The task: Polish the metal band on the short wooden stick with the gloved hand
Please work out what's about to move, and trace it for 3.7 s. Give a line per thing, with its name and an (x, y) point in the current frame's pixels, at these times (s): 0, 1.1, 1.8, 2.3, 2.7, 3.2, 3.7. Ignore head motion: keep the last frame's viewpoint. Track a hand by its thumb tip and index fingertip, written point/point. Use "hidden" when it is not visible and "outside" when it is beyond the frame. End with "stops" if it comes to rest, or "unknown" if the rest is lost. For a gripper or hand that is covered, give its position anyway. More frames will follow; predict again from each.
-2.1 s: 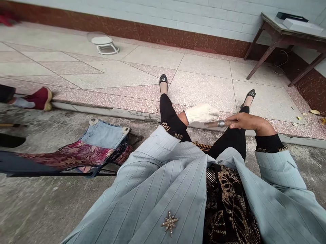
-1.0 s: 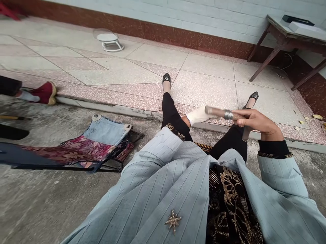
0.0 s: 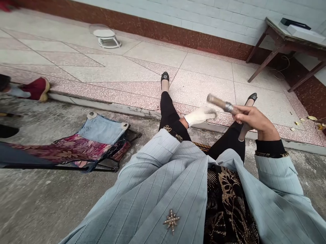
wooden-handled hammer with metal band: (233, 110) (239, 101) (233, 110) (226, 128) (226, 123) (230, 107) (216, 111)
left hand: (215, 118)/(217, 120) (219, 121)/(219, 124) (216, 117)/(218, 121) (211, 115)/(213, 118) (215, 116)/(214, 116) (216, 118)/(216, 121) (215, 114)/(207, 120)
right hand: (234, 117)/(226, 108) (238, 107)/(236, 99) (235, 117)/(227, 108) (232, 131)/(224, 127) (231, 130)/(221, 121) (231, 113)/(228, 106) (220, 118)/(215, 108)

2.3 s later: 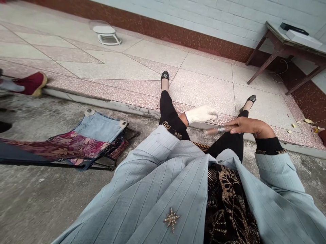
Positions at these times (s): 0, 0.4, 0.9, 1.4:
wooden-handled hammer with metal band: (226, 129) (226, 124) (230, 108) (216, 112)
left hand: (211, 115)/(214, 119) (215, 116)/(214, 116) (217, 118)/(216, 121) (215, 114)/(208, 120)
right hand: (231, 132)/(224, 128) (231, 130)/(221, 121) (231, 114)/(228, 107) (220, 118)/(216, 108)

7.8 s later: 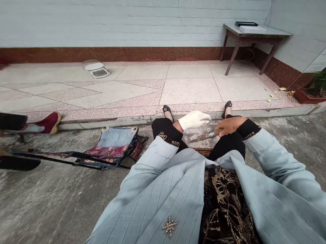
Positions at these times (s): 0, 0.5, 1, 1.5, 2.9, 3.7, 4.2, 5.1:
wooden-handled hammer with metal band: (216, 133) (217, 115) (212, 123) (215, 128) (207, 113) (208, 116) (214, 118) (212, 108)
left hand: (207, 121)/(208, 121) (206, 128)/(207, 129) (206, 125)/(207, 128) (202, 128)/(204, 129) (198, 117)/(199, 120) (200, 123)/(200, 123) (203, 126)/(205, 126) (204, 125)/(206, 126)
right hand: (221, 136)/(220, 135) (216, 119)/(217, 117) (214, 128)/(209, 126) (217, 131)/(215, 129) (207, 118)/(203, 114) (208, 120)/(207, 117) (213, 121)/(209, 116) (213, 112)/(210, 107)

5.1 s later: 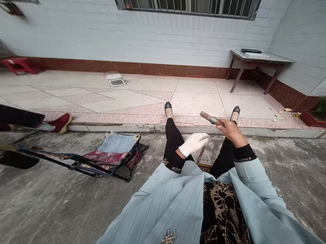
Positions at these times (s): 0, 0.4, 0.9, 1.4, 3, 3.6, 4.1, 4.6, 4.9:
wooden-handled hammer with metal band: (218, 123) (210, 151) (221, 129) (218, 143) (218, 146) (220, 130) (215, 152) (220, 130) (220, 142)
left hand: (208, 140)/(210, 140) (203, 136)/(205, 137) (209, 141)/(211, 142) (209, 136)/(212, 138) (207, 144)/(207, 145) (210, 144)/(211, 147) (208, 143)/(209, 145) (214, 147)/(213, 150) (211, 145)/(209, 145)
right hand: (218, 127)/(216, 122) (217, 153)/(207, 149) (221, 133)/(217, 127) (222, 146)/(213, 140) (221, 150)/(214, 146) (220, 135)/(216, 126) (220, 153)/(211, 149) (220, 134)/(217, 127) (221, 145)/(216, 141)

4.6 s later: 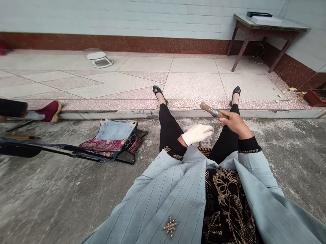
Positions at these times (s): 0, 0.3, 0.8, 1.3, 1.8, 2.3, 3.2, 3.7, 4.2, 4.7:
wooden-handled hammer with metal band: (220, 115) (218, 127) (218, 137) (217, 119) (219, 117) (219, 117) (226, 112) (228, 114) (223, 115) (227, 125)
left hand: (212, 133)/(212, 135) (209, 130)/(208, 130) (206, 128)/(207, 131) (209, 130)/(210, 130) (203, 124)/(204, 127) (204, 124)/(205, 124) (209, 128)/(211, 131) (209, 122)/(210, 125) (213, 127)/(211, 129) (213, 119)/(215, 122)
right hand: (219, 119)/(216, 111) (219, 130)/(214, 126) (222, 139)/(212, 132) (219, 122)/(216, 116) (220, 123)/(213, 113) (220, 122)/(216, 116) (226, 117)/(223, 108) (228, 121)/(222, 110) (224, 120)/(221, 114) (230, 130)/(221, 123)

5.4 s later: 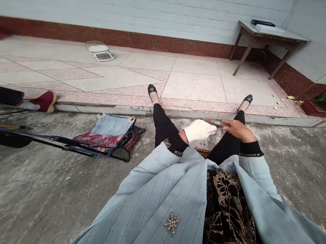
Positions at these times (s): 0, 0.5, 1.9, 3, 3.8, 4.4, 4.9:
wooden-handled hammer with metal band: (222, 124) (232, 115) (225, 117) (231, 115) (230, 117) (223, 123) (231, 119)
left hand: (213, 131)/(211, 132) (217, 128)/(218, 133) (213, 133)/(213, 134) (215, 136)/(215, 137) (215, 130)/(215, 133) (212, 132)/(212, 131) (216, 130)/(216, 135)
right hand: (224, 128)/(219, 124) (234, 119)/(227, 113) (225, 121)/(223, 114) (230, 120)/(228, 113) (230, 122)/(225, 113) (224, 127)/(220, 122) (231, 125)/(225, 116)

